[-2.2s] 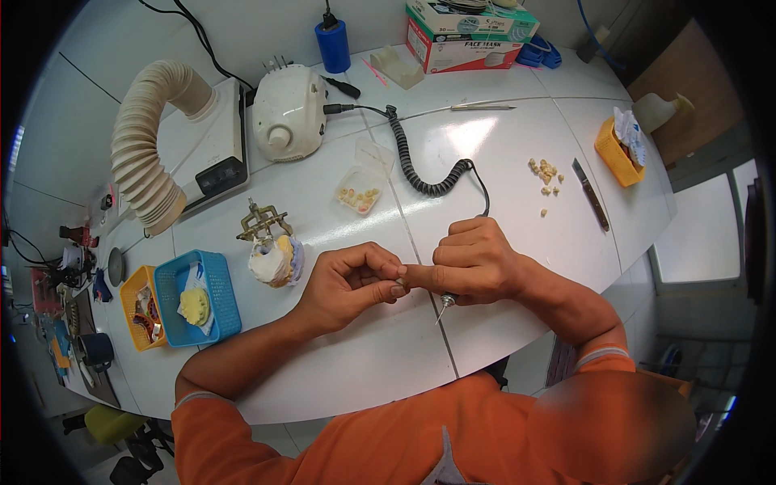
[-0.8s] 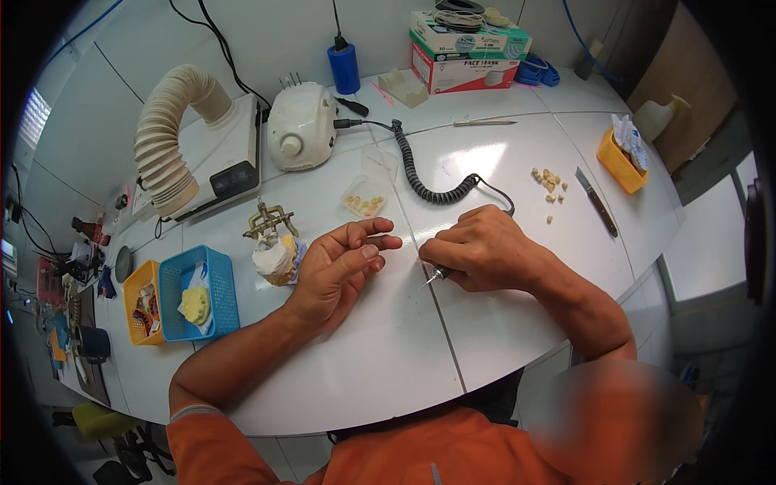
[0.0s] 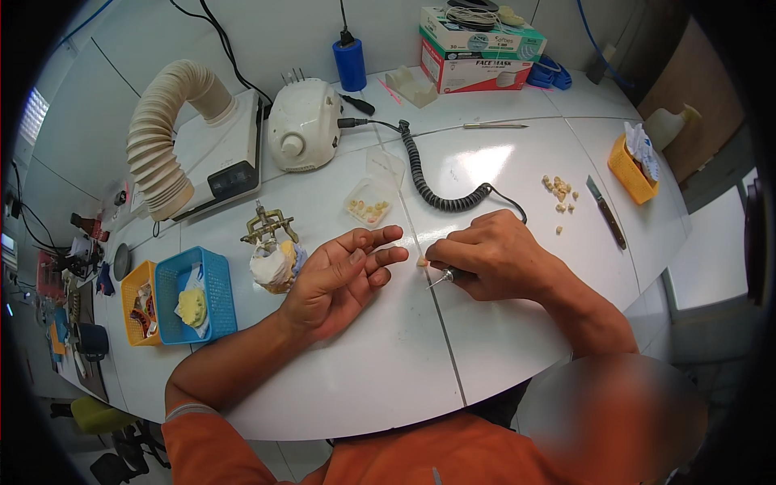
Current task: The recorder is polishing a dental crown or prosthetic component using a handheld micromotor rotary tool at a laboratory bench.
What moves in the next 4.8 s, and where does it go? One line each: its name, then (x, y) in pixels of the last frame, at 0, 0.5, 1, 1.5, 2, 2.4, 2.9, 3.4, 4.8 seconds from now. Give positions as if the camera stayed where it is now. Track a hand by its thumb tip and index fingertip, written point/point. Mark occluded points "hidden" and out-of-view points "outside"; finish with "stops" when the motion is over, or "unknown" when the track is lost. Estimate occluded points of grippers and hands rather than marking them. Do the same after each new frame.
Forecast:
small ivory dental crown: (422, 262) (424, 262) (424, 262) (411, 267) (399, 273) (418, 289) (418, 293) (420, 292) (425, 293)
micromotor handpiece with coiled cord: (453, 274) (467, 229) (464, 220) (460, 228) (455, 250) (473, 296) (465, 311) (467, 311) (453, 289)
left hand: (361, 255)/(372, 243) (363, 258)/(366, 250) (388, 278)/(390, 263) (415, 271)/(420, 254) (399, 281)/(393, 267) (406, 293)/(403, 286) (409, 294)/(410, 287) (412, 292)/(411, 288) (414, 302)/(421, 285)
right hand: (449, 270)/(449, 261) (457, 236)/(469, 225) (455, 229)/(467, 220) (452, 232)/(466, 223) (442, 263)/(458, 248) (436, 294)/(429, 268) (433, 296)/(422, 284) (433, 296)/(435, 292) (425, 306)/(454, 282)

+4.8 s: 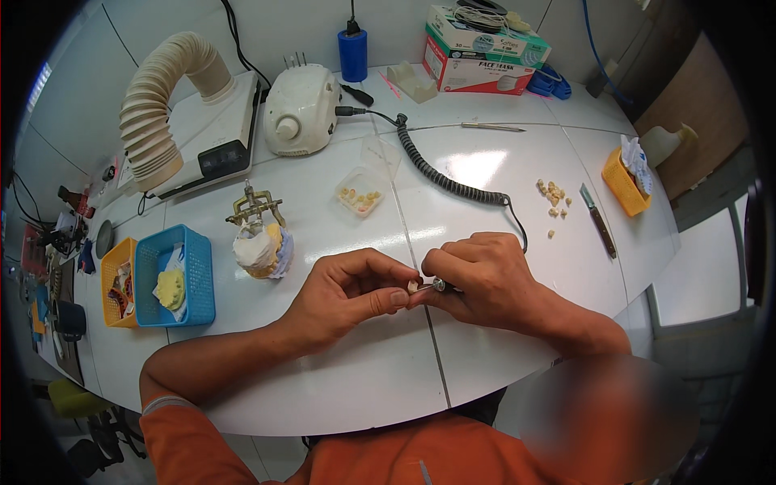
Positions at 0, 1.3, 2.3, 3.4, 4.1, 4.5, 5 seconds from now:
small ivory dental crown: (413, 286) (423, 292) (418, 299) stops
left hand: (402, 295)/(410, 279) (413, 295)/(415, 285) (406, 304)/(411, 295) stops
right hand: (412, 301)/(443, 278) (422, 310)/(445, 279) (411, 321)/(449, 283) stops

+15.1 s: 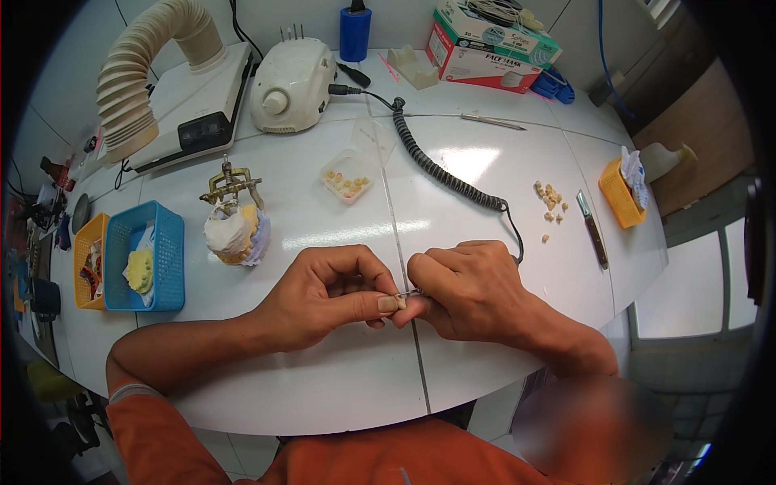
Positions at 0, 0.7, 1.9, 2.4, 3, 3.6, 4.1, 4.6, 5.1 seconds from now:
micromotor handpiece with coiled cord: (421, 291) (421, 290) (422, 290) (421, 290) (420, 289) (423, 292) (436, 279) (436, 276) (431, 284)
left hand: (389, 304)/(390, 298) (388, 302)/(389, 295) (389, 303)/(390, 295) (389, 302)/(389, 294) (389, 302)/(391, 295) (390, 302)/(391, 295) (388, 290)/(391, 281) (388, 295)/(396, 280) (390, 302)/(398, 287)

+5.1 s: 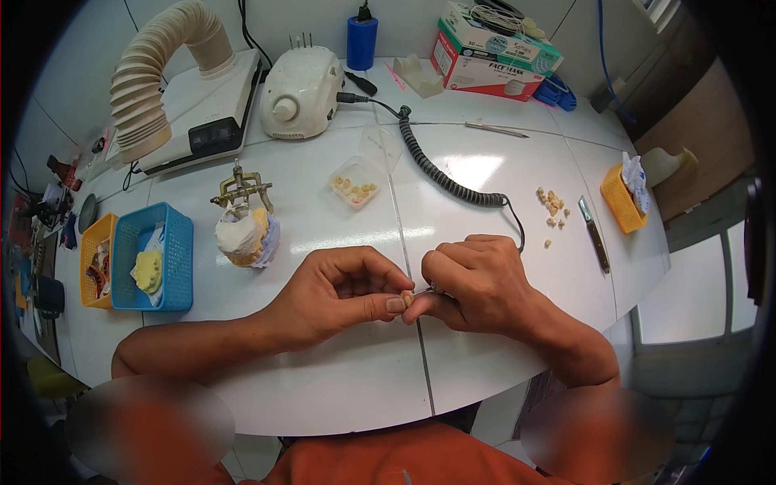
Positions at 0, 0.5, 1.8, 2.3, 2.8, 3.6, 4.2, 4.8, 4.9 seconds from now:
left hand: (396, 305)/(404, 290) (394, 308)/(399, 297) (395, 313)/(396, 304) stops

